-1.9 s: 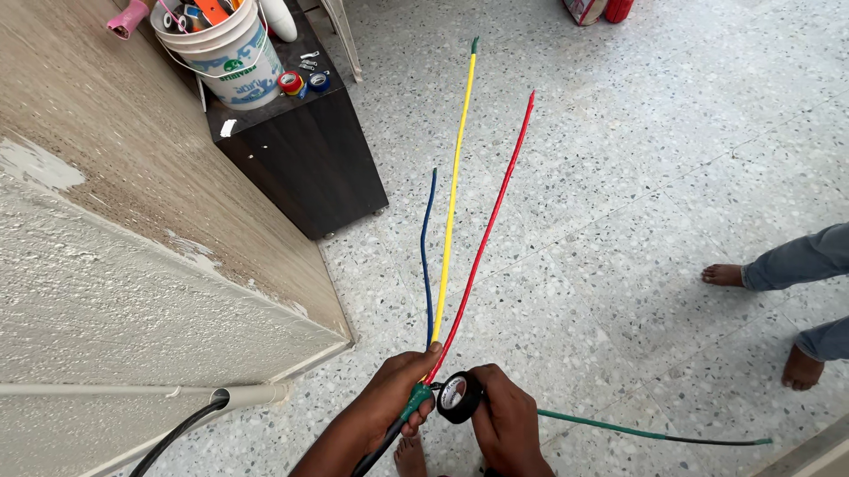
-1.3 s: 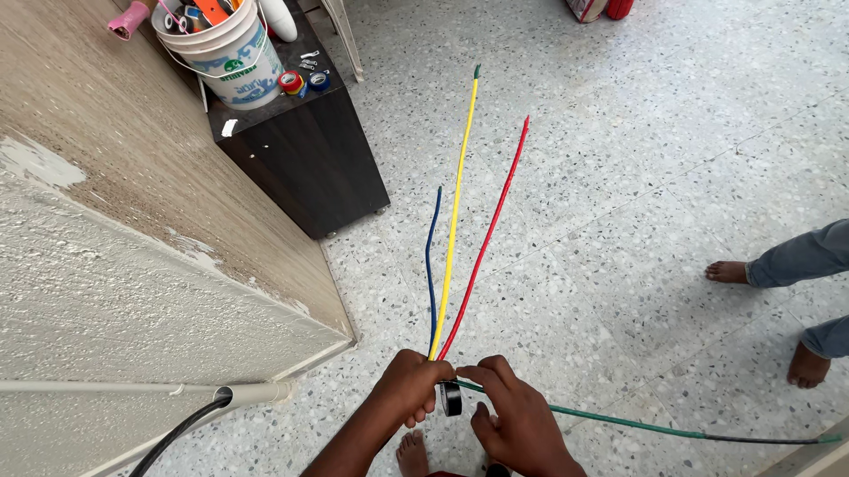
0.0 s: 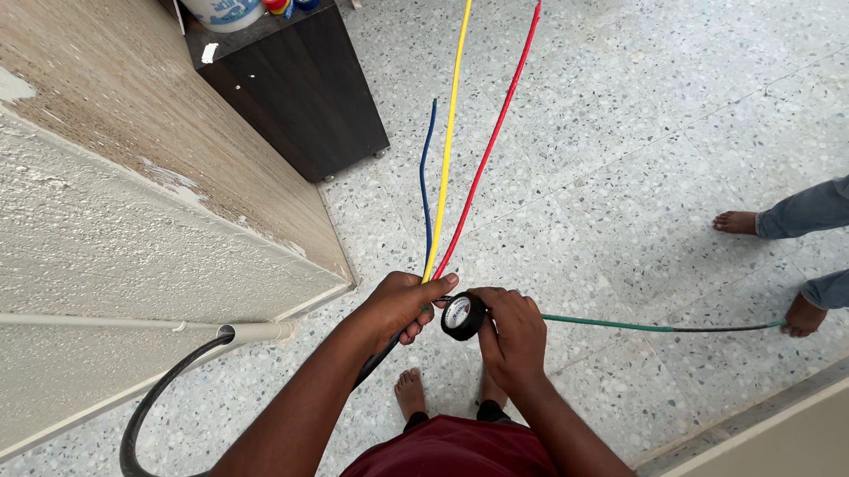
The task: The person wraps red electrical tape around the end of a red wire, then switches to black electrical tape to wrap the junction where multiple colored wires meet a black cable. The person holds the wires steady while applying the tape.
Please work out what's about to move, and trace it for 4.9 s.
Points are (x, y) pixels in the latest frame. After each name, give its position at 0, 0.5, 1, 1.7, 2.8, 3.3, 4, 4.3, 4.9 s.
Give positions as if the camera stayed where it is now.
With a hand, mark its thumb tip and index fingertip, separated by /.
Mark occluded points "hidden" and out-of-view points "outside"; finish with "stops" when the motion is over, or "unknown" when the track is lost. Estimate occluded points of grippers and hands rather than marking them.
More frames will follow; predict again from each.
black electrical tape roll: (463, 315) (471, 291) (470, 330) (481, 303) (488, 299) (480, 344) (499, 329) (495, 355) (495, 346)
black cable with colored wires: (428, 278) (440, 267) (444, 262) (443, 276) (446, 281) (448, 279) (448, 292) stops
left hand: (451, 283)/(436, 295) (442, 305)/(466, 283) (447, 309)/(466, 294) (467, 323)/(469, 317) (474, 328)/(471, 317) (467, 324)/(474, 327) (488, 335)/(485, 328) stops
right hand: (477, 312)/(472, 294) (488, 294)/(497, 274) (490, 330)/(477, 297) (507, 339)/(491, 310) (514, 342)/(503, 309) (495, 345)/(493, 313) (518, 329)/(518, 305) (508, 348)/(505, 316) (518, 323)/(517, 293)

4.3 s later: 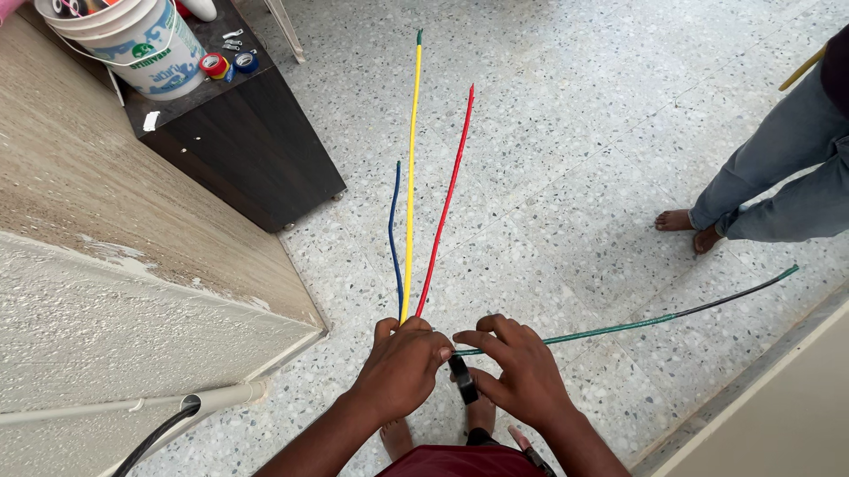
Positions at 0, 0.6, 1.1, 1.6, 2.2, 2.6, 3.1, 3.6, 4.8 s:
black electrical tape roll: (463, 379) (462, 370) (478, 327) (473, 359) (481, 331) (476, 378) (493, 321) (484, 346) (485, 373)
black cable with colored wires: (406, 319) (405, 319) (410, 312) (406, 320) (413, 326) (410, 328) (398, 316) (387, 335) (395, 352)
left hand: (447, 351)/(449, 354) (451, 356)/(449, 350) (456, 356)/(450, 336) (454, 354)/(458, 351) (469, 361)/(460, 332) (465, 350)/(463, 359) (466, 343)/(463, 312) (462, 338)/(465, 337) (473, 349)/(467, 355)
right hand: (475, 369)/(466, 338) (482, 343)/(477, 313) (488, 331)/(489, 317) (491, 367)/(472, 332) (489, 338)/(491, 329) (495, 367)/(477, 338) (501, 319)/(507, 319) (496, 338)/(490, 309) (498, 367)/(486, 337)

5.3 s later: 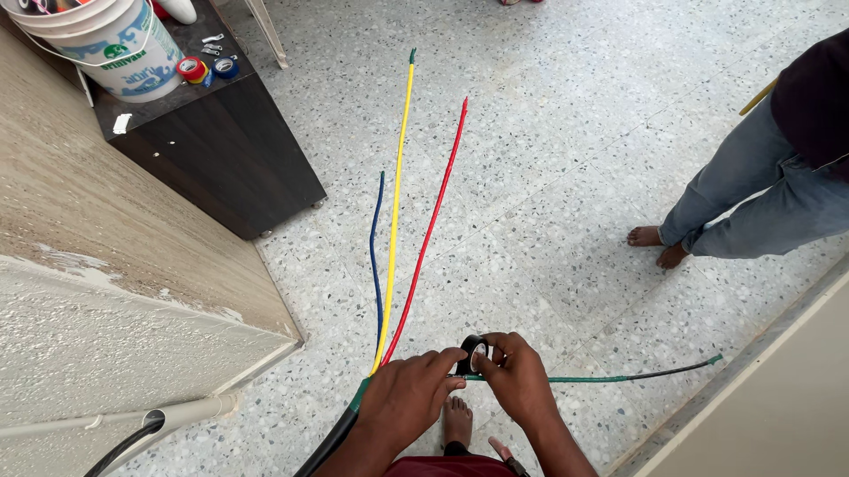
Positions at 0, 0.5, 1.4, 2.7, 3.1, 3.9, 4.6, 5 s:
black electrical tape roll: (472, 355) (482, 380) (458, 376) (466, 326) (468, 361) (473, 356) (477, 317) (481, 348)
black cable with colored wires: (373, 372) (372, 375) (357, 352) (349, 363) (357, 348) (352, 345) (361, 356) (360, 343)
left hand: (462, 384)/(455, 360) (461, 371)/(452, 356) (450, 350)/(442, 353) (457, 354)/(454, 314) (457, 340)/(455, 343) (461, 337)/(460, 336) (471, 348)/(464, 337) (465, 339)/(473, 326)
right hand: (478, 355)/(480, 340) (484, 375)/(478, 358) (472, 368)/(462, 342) (473, 325)/(472, 305) (494, 356)/(470, 319) (495, 355)/(472, 324) (491, 328)/(482, 305) (509, 349)/(485, 317)

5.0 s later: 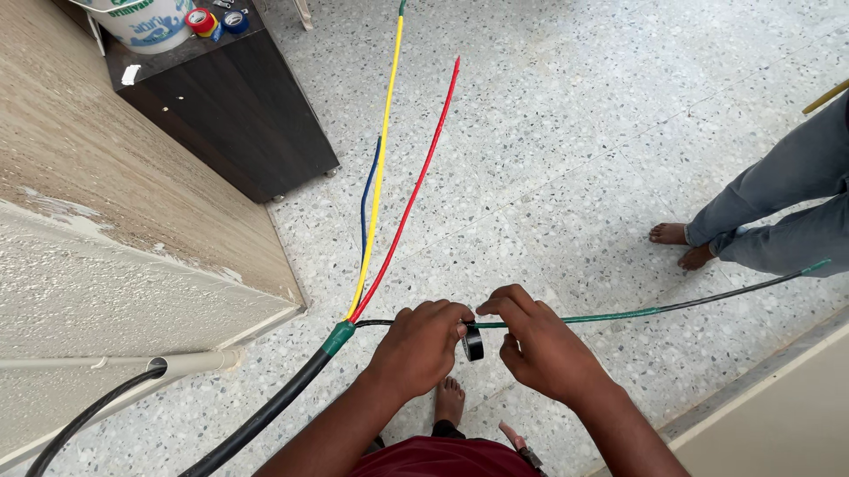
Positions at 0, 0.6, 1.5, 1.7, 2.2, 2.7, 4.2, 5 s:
black electrical tape roll: (472, 342) (491, 315) (499, 315) (484, 348) (495, 353) (478, 361) (502, 337) (519, 342)
black cable with colored wires: (350, 322) (343, 334) (331, 341) (333, 342) (341, 340) (331, 338) (339, 342) (350, 349)
left hand: (457, 331)/(468, 318) (473, 349)/(468, 317) (472, 348)/(464, 299) (475, 350)/(473, 335) (475, 340)/(470, 334) (475, 339)/(470, 339) (481, 368)/(477, 344) (492, 360)/(492, 331)
right hand: (502, 347)/(481, 310) (497, 318)/(500, 310) (508, 320)/(515, 317) (497, 321)/(510, 290) (506, 343)/(500, 323) (505, 344)/(496, 302) (507, 346)/(505, 346) (522, 343)/(522, 324)

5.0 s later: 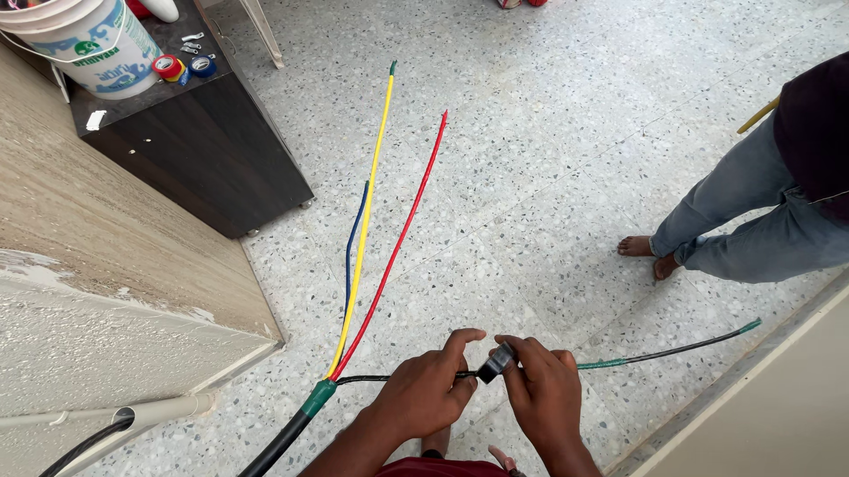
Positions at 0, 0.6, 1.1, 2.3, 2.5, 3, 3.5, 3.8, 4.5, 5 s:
black electrical tape roll: (497, 362) (478, 397) (480, 354) (478, 387) (485, 401) (492, 349) (489, 390) (501, 366) (486, 378) (499, 382)
black cable with colored wires: (330, 380) (322, 371) (312, 379) (313, 372) (318, 382) (314, 378) (316, 373) (325, 370) (308, 363) (315, 373)
left hand: (472, 382)/(471, 352) (471, 370)/(465, 381) (472, 388)/(465, 357) (470, 376)/(466, 370) (470, 379)/(468, 382) (480, 386)/(473, 355) (477, 369)/(468, 371) (479, 362)/(476, 345) (476, 364)/(468, 364) (483, 359)/(479, 369)
right hand: (501, 363)/(499, 343) (497, 400)/(482, 363) (489, 350)/(495, 343) (498, 365)/(494, 335) (502, 391)/(488, 355) (498, 349)/(504, 353) (511, 390)/(485, 346) (503, 359)/(504, 346) (506, 365)/(492, 336) (508, 372)/(504, 352)

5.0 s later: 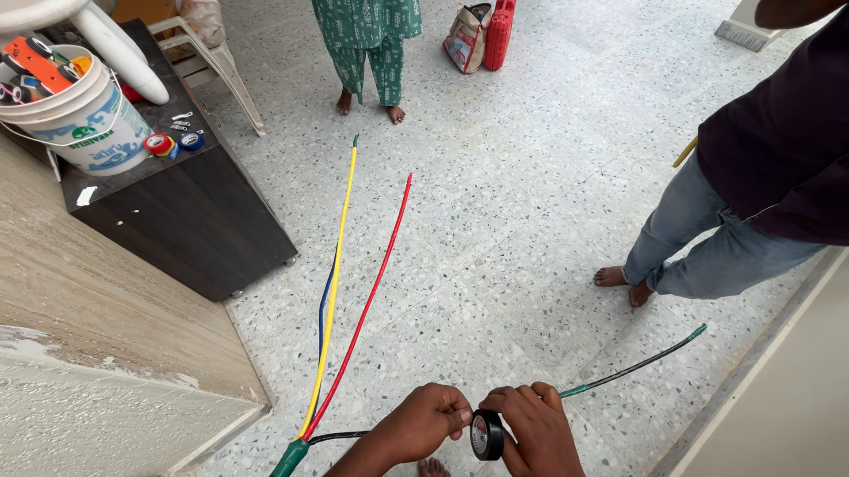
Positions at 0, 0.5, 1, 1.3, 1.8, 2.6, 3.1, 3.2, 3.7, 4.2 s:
black electrical tape roll: (487, 435) (471, 418) (494, 388) (473, 417) (503, 387) (484, 426) (477, 378) (480, 404) (503, 392) (487, 429)
black cable with colored wires: (302, 439) (293, 422) (295, 421) (281, 422) (295, 414) (289, 426) (285, 412) (284, 419) (305, 411) (284, 415)
left hand: (470, 412)/(468, 422) (468, 412)/(463, 396) (469, 415)/(462, 376) (462, 414)/(463, 399) (472, 407)/(470, 396) (473, 398)/(468, 402) (473, 404)/(467, 370) (475, 404)/(469, 385) (480, 411)/(477, 383) (478, 414)/(474, 411)
right hand: (495, 423)/(489, 403) (481, 387)/(486, 365) (495, 389)/(496, 376) (486, 393)/(488, 370) (503, 385)/(503, 374) (496, 411)/(481, 385) (490, 372)/(494, 362) (491, 378)/(493, 357) (510, 395)/(508, 382) (509, 414)/(494, 376)

